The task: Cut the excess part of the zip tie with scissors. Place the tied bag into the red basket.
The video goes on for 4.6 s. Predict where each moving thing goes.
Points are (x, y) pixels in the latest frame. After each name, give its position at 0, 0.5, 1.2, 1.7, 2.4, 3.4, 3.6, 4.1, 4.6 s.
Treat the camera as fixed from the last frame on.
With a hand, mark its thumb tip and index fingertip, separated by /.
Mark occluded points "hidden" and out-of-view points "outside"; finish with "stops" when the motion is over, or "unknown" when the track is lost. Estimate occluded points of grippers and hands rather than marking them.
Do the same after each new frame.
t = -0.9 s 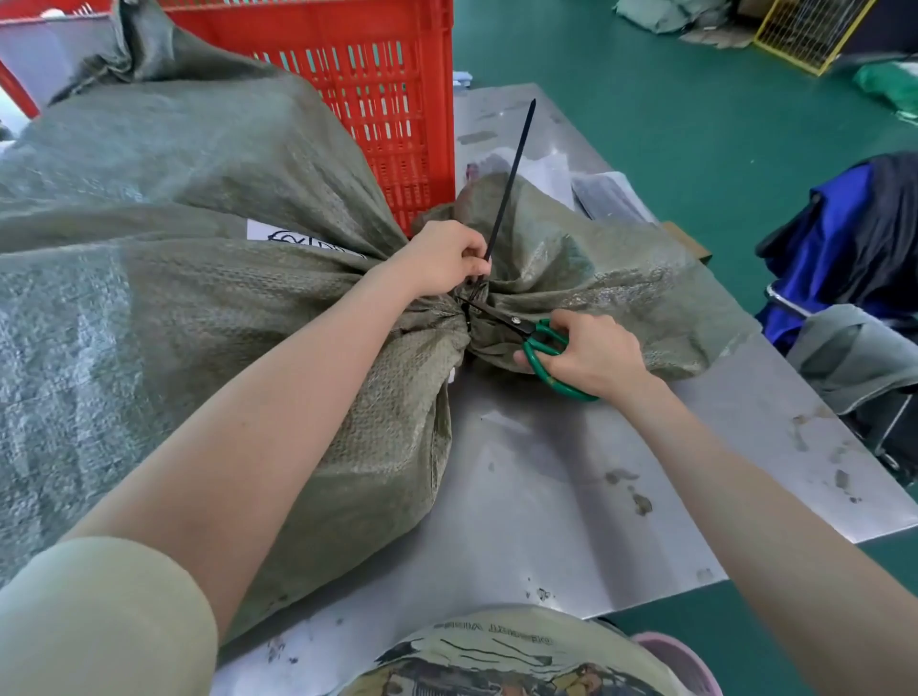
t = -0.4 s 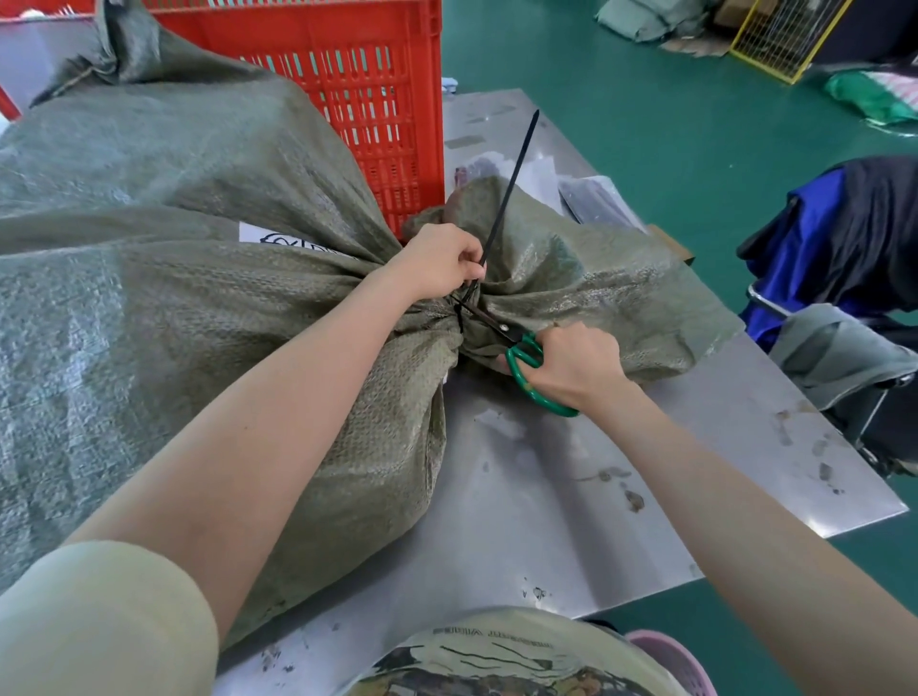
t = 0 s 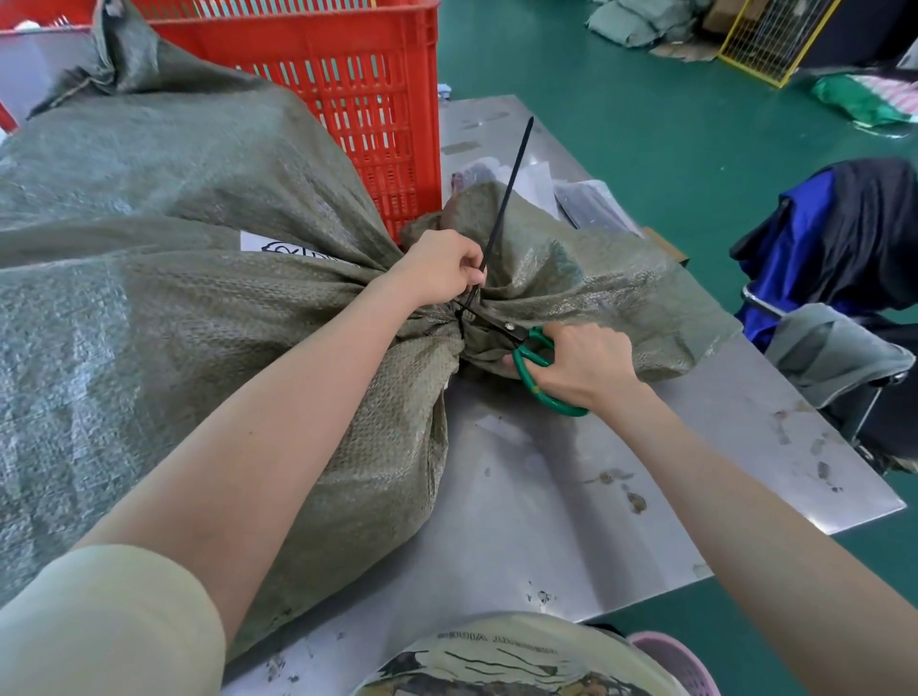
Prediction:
green-handled scissors: (524, 340) (512, 345) (573, 349) (747, 430) (755, 450) (718, 449) (718, 449) (718, 449) hidden
black zip tie tail: (508, 191) (510, 194) (535, 173) (658, 486) (675, 431) (675, 431) (675, 431) (675, 431) hidden
gray-green woven bag: (258, 323) (258, 323) (258, 323) (258, 323) (258, 323) (214, 330) (240, 299) (384, 225) (371, 236)
left hand: (481, 269)/(472, 276) (478, 268)/(472, 277) (509, 257)/(497, 266) (647, 400)/(647, 399) (629, 373)/(639, 383) (391, 244)/(372, 235) (377, 156)/(353, 155) (274, 48)/(247, 48) (279, 78)/(271, 90)
right hand: (503, 351)/(541, 344) (495, 353)/(540, 360) (572, 358)/(598, 373) (714, 449)/(731, 469) (695, 450)/(709, 429) (404, 247)/(422, 257) (391, 152)/(409, 163) outside (336, 99)/(392, 61)

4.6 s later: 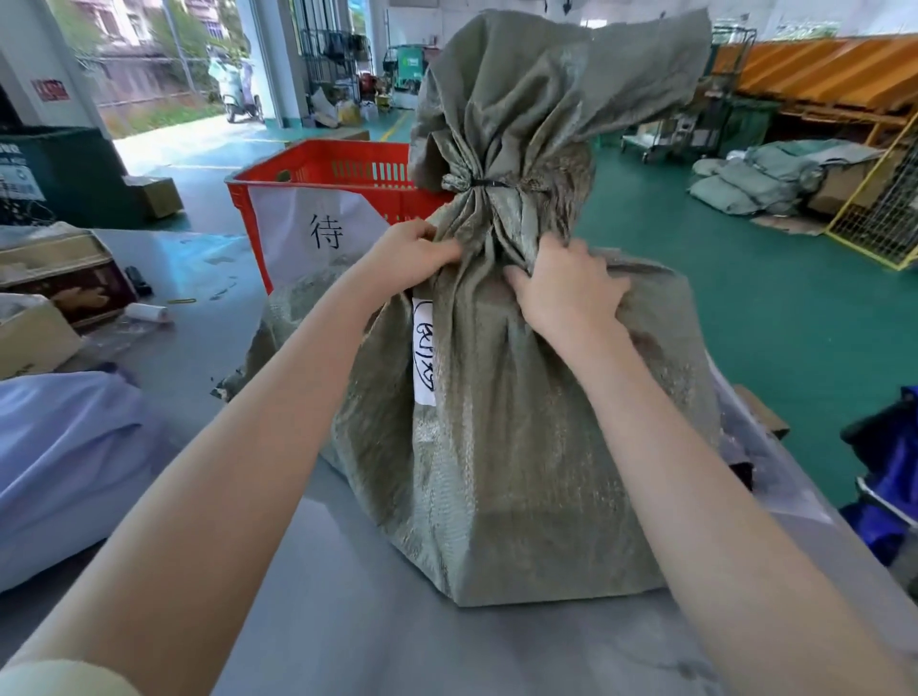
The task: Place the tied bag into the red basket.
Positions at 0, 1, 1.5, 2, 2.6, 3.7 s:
gray-green woven bag: (509, 373) (497, 277) (455, 135) outside outside (413, 163)
left hand: (465, 247)/(453, 250) (487, 98)/(403, 89) (497, 32)/outside outside outside (388, 164)/(390, 150)
right hand: (503, 267)/(547, 244) outside outside outside outside (437, 133)/(447, 133)

